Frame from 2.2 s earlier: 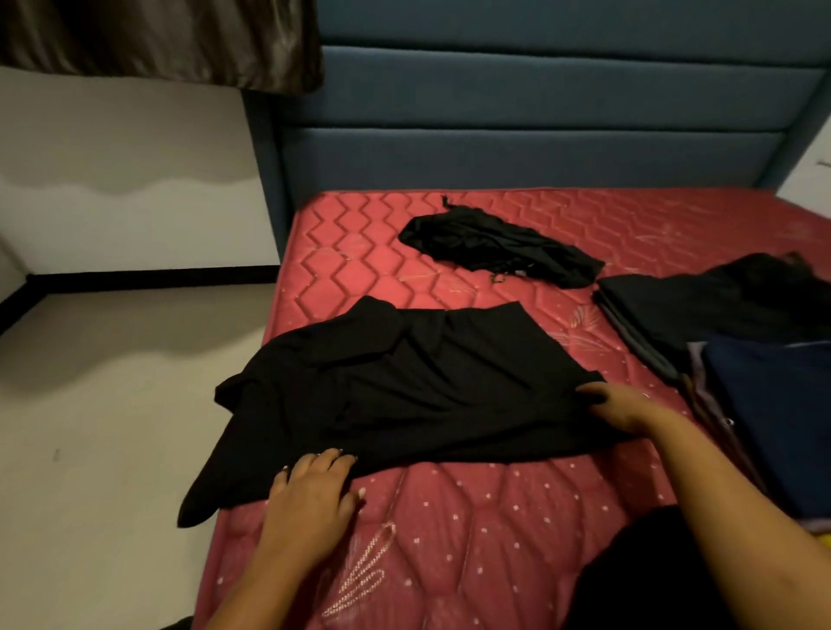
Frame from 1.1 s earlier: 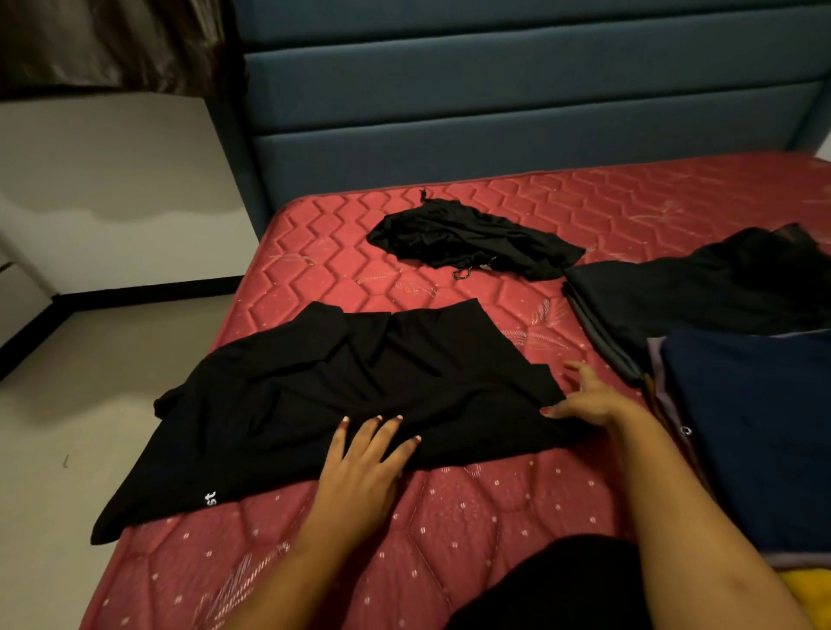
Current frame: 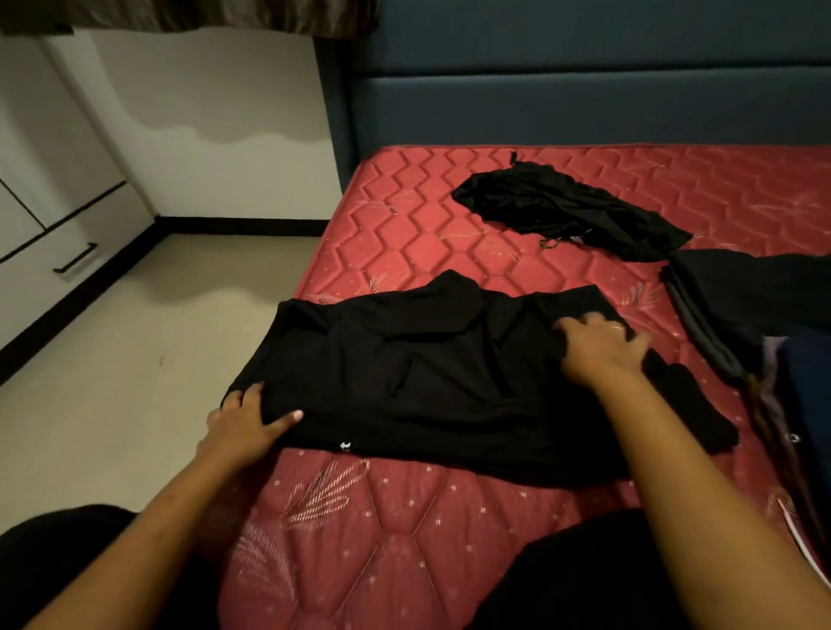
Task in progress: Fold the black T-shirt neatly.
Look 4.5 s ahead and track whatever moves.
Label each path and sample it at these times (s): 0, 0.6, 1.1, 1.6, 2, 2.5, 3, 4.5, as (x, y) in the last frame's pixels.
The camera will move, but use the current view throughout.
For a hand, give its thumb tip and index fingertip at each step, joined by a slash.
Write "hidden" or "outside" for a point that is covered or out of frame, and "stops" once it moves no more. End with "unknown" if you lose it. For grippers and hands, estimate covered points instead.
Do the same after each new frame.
black KodNest T-shirt: (467, 383) (445, 382) (444, 376) (430, 402) (439, 380) (449, 373) (464, 393) (440, 386)
left hand: (295, 412)/(254, 387) (233, 416)/(225, 411) (210, 445)/(217, 414) (443, 342)/(440, 317) (504, 349)/(494, 315) (587, 427)/(560, 383) (554, 458)/(581, 414) (255, 445)/(249, 427)
right hand: (563, 350)/(558, 324) (361, 366)/(341, 340) (364, 380)/(352, 351) (582, 315)/(610, 288) (673, 305)/(666, 279) (647, 386)/(690, 358) (740, 412)/(724, 366) (270, 413)/(268, 382)

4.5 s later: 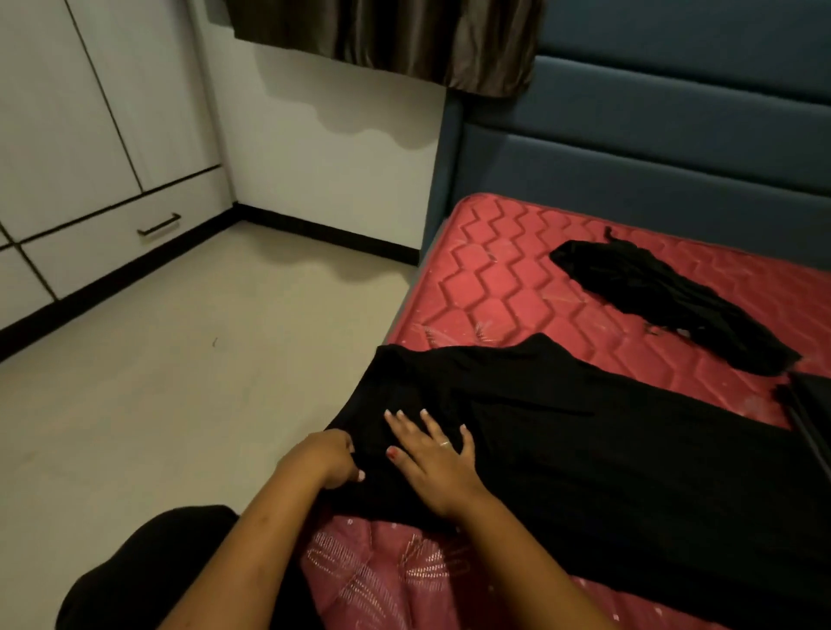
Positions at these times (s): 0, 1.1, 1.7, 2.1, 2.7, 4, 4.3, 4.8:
black KodNest T-shirt: (571, 461) (567, 464) (563, 471) (558, 468) (550, 451) (553, 468) (534, 472) (544, 473)
left hand: (360, 473)/(348, 450) (416, 507)/(433, 466) (418, 427)/(429, 409) (414, 409)/(429, 396) (455, 340)/(458, 302) (521, 451)/(538, 442) (629, 471)/(631, 454) (569, 429)/(558, 393)
right hand: (388, 445)/(385, 409) (445, 440)/(447, 431) (437, 553)/(410, 508) (551, 419)/(546, 375) (578, 347)/(578, 314) outside (790, 489)/(798, 464) (770, 468)/(810, 446)

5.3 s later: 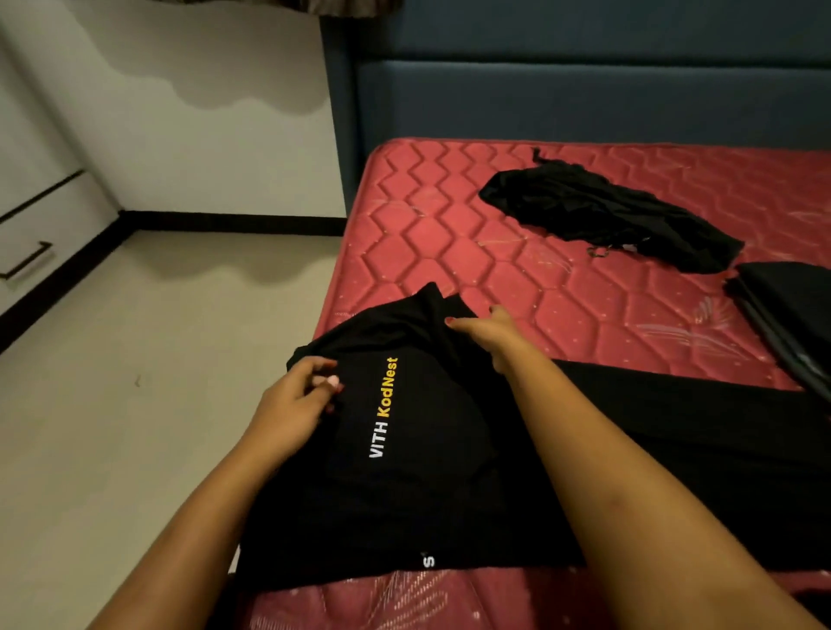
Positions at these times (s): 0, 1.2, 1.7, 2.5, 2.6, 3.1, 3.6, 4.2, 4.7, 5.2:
black KodNest T-shirt: (526, 461) (511, 465) (504, 457) (516, 461) (507, 455) (521, 458) (511, 457) (521, 460) (517, 463) (523, 464)
left hand: (332, 379)/(341, 365) (367, 419)/(376, 382) (585, 473)/(591, 436) (670, 470)/(654, 431) (687, 473)/(676, 426) (627, 425)/(618, 386) (629, 438)/(613, 390) (773, 539)/(733, 479) (737, 584)/(736, 555) (761, 591)/(782, 569)
right hand: (448, 318)/(479, 313) (630, 435)/(605, 412) (756, 466)/(738, 440) (797, 419)/(823, 399) (798, 422)/(828, 401) (650, 403)/(648, 362) (734, 425)/(727, 382) (790, 484)/(773, 435) outside outside

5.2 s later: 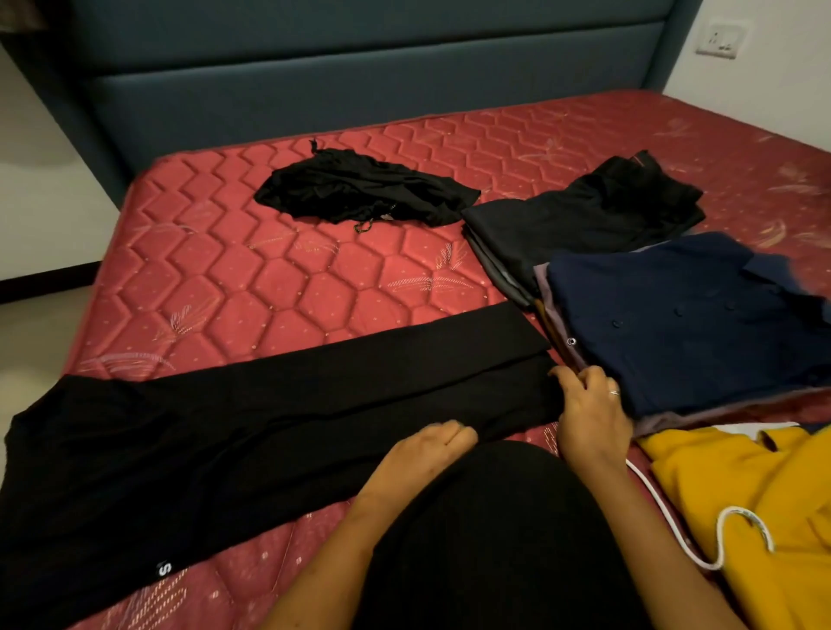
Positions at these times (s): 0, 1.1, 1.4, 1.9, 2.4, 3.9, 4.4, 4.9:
black KodNest T-shirt: (273, 442) (276, 435) (281, 443) (248, 453) (255, 456) (260, 448) stops
left hand: (464, 465)/(473, 443) (302, 486)/(280, 423) (89, 577)/(40, 505) (94, 515)/(97, 466) (58, 511)/(91, 474) (44, 435)/(62, 408) (89, 409)/(72, 356) (337, 393)/(309, 366)
right hand: (575, 403)/(564, 370) (416, 369)/(419, 321) (97, 548)/(84, 483) (110, 503)/(94, 476) (166, 489)/(123, 470) (89, 424)/(120, 392) (232, 403)/(230, 365) (437, 345)/(437, 313)

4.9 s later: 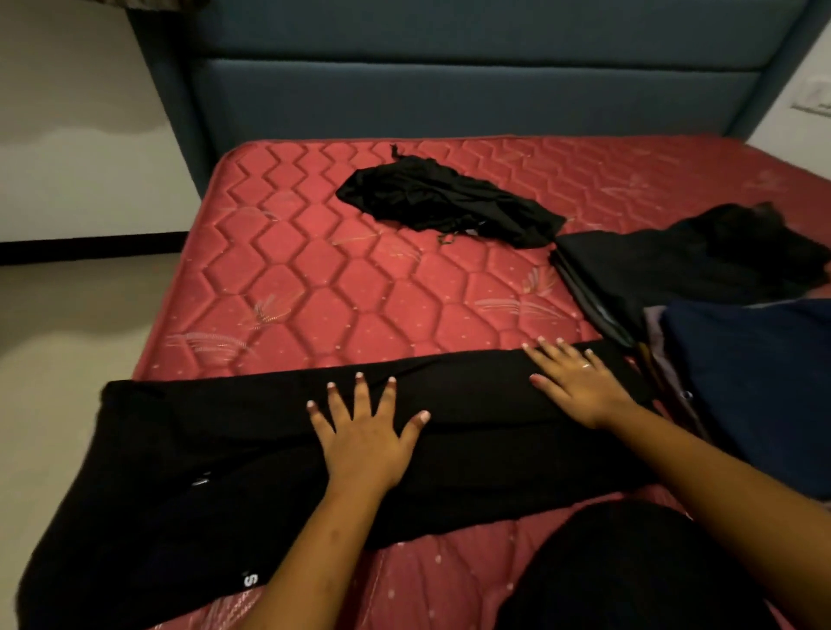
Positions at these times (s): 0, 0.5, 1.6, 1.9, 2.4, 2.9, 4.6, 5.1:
black KodNest T-shirt: (344, 461) (358, 456) (247, 485) (231, 486) (243, 479) (245, 478) hidden (209, 345)
left hand: (432, 412)/(397, 377) (531, 419)/(506, 395) (150, 459)/(143, 385) (59, 506)/(68, 446) (205, 468)/(188, 420) (221, 456)/(199, 412) unknown
right hand: (534, 376)/(531, 341) (605, 385)/(643, 365) (230, 460)/(235, 403) (171, 515)/(187, 442) (286, 438)/(294, 389) (290, 416)/(312, 372) unknown

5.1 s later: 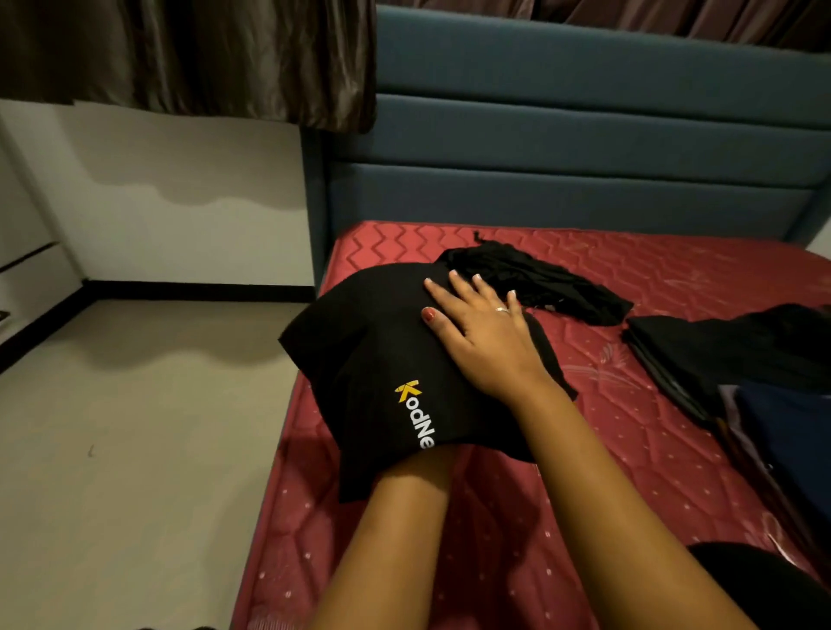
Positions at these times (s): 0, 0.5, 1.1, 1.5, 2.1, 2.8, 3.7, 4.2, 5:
black KodNest T-shirt: (415, 364) (393, 458) (392, 465) (395, 466) (398, 467) outside outside outside outside
right hand: (430, 309)/(429, 277) (377, 459)/(381, 416) (367, 443)/(362, 409) (478, 414)/(489, 400) (455, 443)/(455, 427) outside outside outside outside

